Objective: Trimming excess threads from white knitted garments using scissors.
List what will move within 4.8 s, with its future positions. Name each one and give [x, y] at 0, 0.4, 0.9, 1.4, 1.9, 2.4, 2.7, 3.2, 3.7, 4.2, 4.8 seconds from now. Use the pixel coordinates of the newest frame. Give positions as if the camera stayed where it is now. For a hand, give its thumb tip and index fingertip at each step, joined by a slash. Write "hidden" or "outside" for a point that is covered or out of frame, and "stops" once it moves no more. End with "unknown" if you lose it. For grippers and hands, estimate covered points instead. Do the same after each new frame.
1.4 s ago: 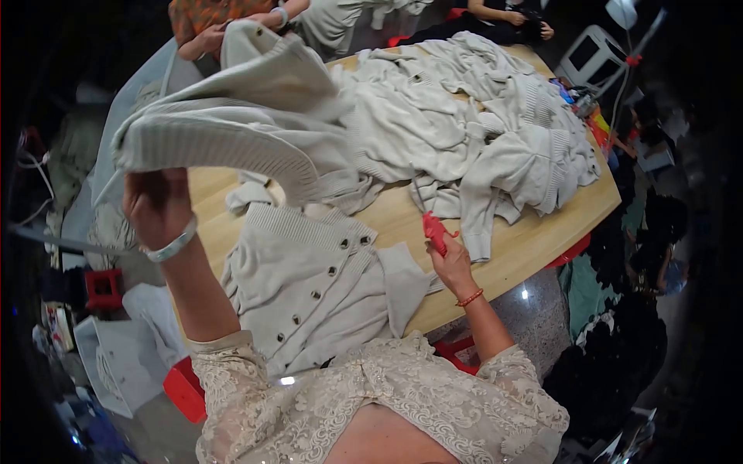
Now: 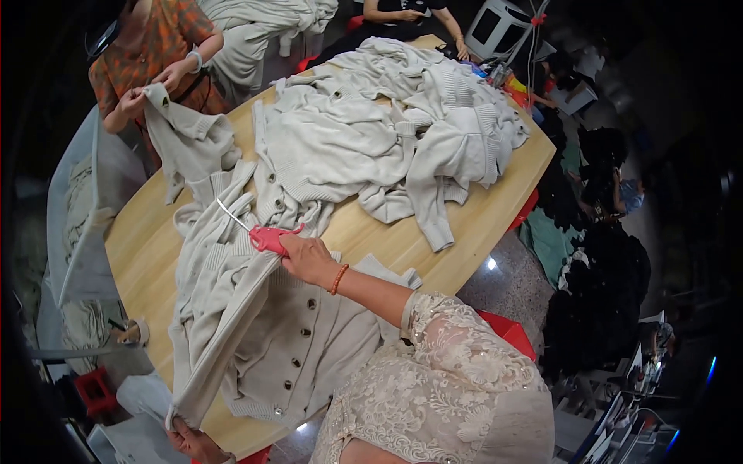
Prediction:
white knitted cardigan with dark buttons: [226, 273] [253, 340] [254, 319] [259, 317] [257, 319] [254, 329] [254, 329] [252, 323] [250, 306] [251, 307] [257, 308]
red long-nozzle lighter: [262, 237] [341, 239] [360, 241] [337, 302] [371, 264] [354, 329] [319, 378] [308, 386] [281, 266] [243, 195] [253, 207]
left hand: [172, 414]/[172, 402] [231, 445]/[233, 440] [337, 323]/[318, 305] [349, 297]/[331, 276] [350, 295]/[331, 273] [322, 366]/[293, 357] [289, 396]/[271, 388] [271, 407]/[263, 396] [209, 356]/[199, 352] [197, 334]/[186, 323] [232, 385]/[209, 376]
right hand: [288, 253]/[287, 239] [360, 268]/[350, 253] [375, 249]/[375, 237] [355, 307]/[351, 295] [386, 277]/[383, 264] [370, 325]/[357, 319] [335, 371]/[327, 363] [323, 383]/[319, 372] [290, 281]/[305, 274] [259, 213]/[260, 199] [267, 228]/[269, 223]

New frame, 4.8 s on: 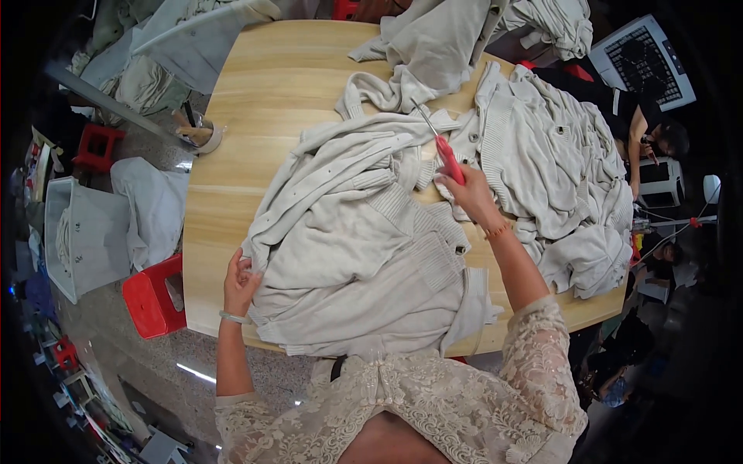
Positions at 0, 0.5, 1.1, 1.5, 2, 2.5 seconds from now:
white knitted cardigan with dark buttons: [348, 226] [346, 224] [341, 230] [348, 239] [347, 244] [348, 251]
red long-nozzle lighter: [445, 150] [391, 126] [415, 123] [484, 233] [393, 335] [391, 333]
left hand: [258, 275]/[240, 247] [264, 247]/[257, 237] [214, 260]/[213, 252] [293, 341]/[292, 331] [296, 333]/[292, 328] [328, 325]/[323, 315]
right hand: [443, 179]/[443, 174] [387, 148]/[393, 148] [413, 150]/[417, 147] [497, 249]/[499, 241] [412, 341]/[409, 327] [407, 341]/[403, 327]

